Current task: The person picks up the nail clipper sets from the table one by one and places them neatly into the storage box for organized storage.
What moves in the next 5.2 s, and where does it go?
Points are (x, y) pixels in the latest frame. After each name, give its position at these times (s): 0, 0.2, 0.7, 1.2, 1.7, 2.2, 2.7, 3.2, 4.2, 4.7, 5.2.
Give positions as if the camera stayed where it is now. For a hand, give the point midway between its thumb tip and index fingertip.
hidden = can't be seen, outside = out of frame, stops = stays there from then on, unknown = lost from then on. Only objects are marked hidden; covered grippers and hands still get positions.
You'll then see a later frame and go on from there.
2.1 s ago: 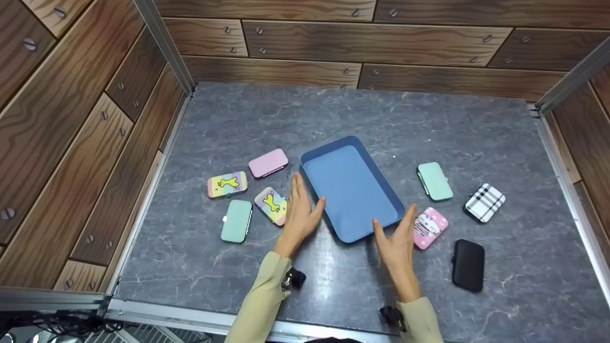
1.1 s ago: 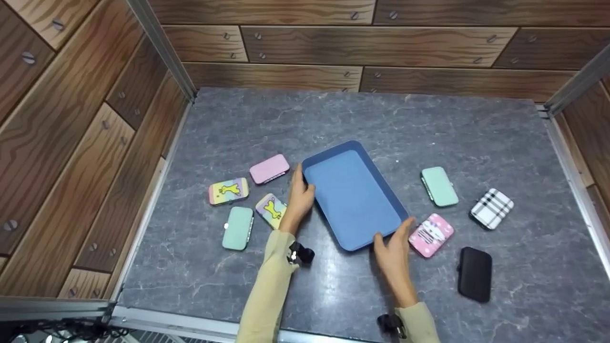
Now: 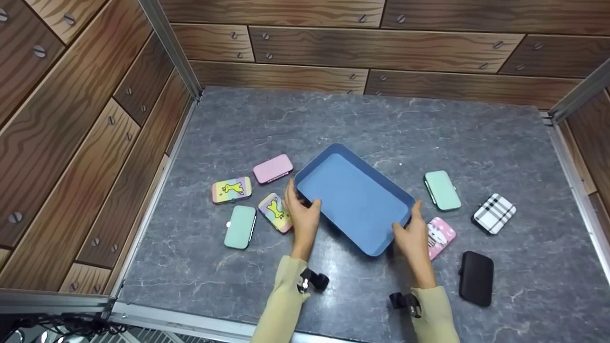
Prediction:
left hand: (312, 194) (314, 202) (318, 219) (319, 225) (315, 230) (311, 227) (313, 216) (312, 217) (314, 210) (302, 209) (293, 218)
right hand: (415, 215) (419, 209) (421, 197) (418, 193) (414, 196) (415, 196) (417, 194) (419, 209) (417, 204) stops

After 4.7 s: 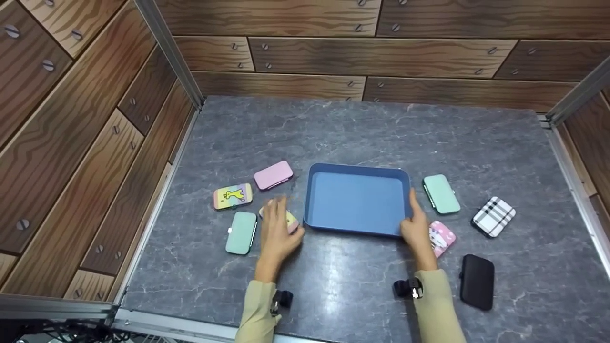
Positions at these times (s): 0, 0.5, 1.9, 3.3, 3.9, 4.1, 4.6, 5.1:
pastel giraffe nail clipper case: (286, 218) (281, 218) (288, 215) (283, 207) (283, 207) (284, 206) (287, 205) (293, 202)
left hand: (302, 215) (293, 224) (291, 220) (288, 214) (288, 214) (289, 212) (292, 211) (297, 208)

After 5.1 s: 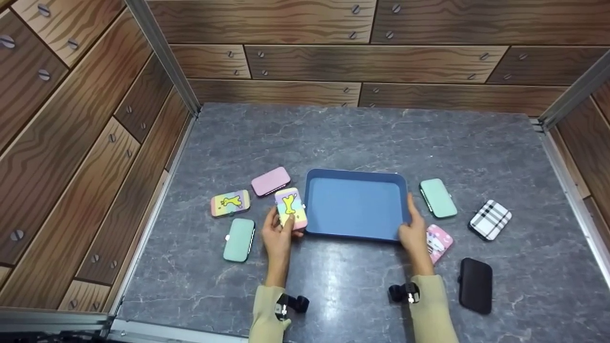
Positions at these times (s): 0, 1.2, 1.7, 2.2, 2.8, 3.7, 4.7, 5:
pastel giraffe nail clipper case: (291, 209) (304, 209) (306, 209) (308, 208) (312, 206) (319, 206) (327, 204) (330, 203)
left hand: (295, 214) (307, 214) (308, 214) (311, 213) (314, 211) (323, 210) (328, 208) (332, 207)

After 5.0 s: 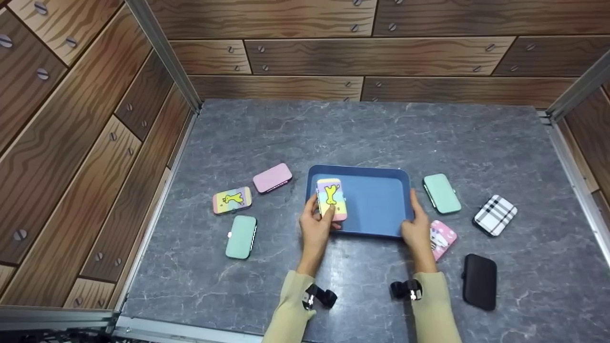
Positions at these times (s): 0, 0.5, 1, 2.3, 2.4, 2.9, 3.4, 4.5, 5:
pastel giraffe nail clipper case: (332, 199) (336, 198) (344, 195) (360, 192) (362, 192) (367, 192) (372, 196) (383, 197) (385, 200)
left hand: (334, 203) (339, 202) (346, 199) (363, 196) (364, 196) (370, 196) (375, 199) (386, 199) (387, 200)

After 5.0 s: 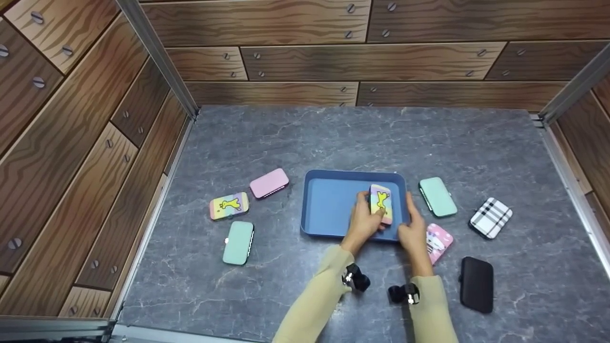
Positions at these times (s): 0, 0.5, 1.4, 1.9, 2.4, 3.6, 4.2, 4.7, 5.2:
left hand: (384, 204) (388, 205) (389, 205) (389, 204) (389, 204) (387, 207) (384, 206) (378, 205) (370, 206)

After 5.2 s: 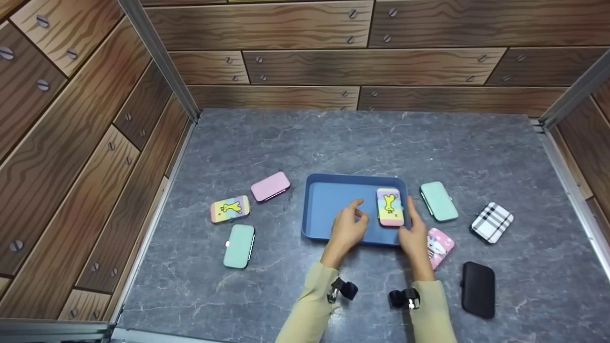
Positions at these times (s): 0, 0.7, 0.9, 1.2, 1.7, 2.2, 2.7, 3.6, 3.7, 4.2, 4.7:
left hand: (371, 210) (357, 208) (351, 207) (343, 208) (328, 206) (322, 206) (315, 207) (296, 209) (292, 209) (282, 215) (268, 221)

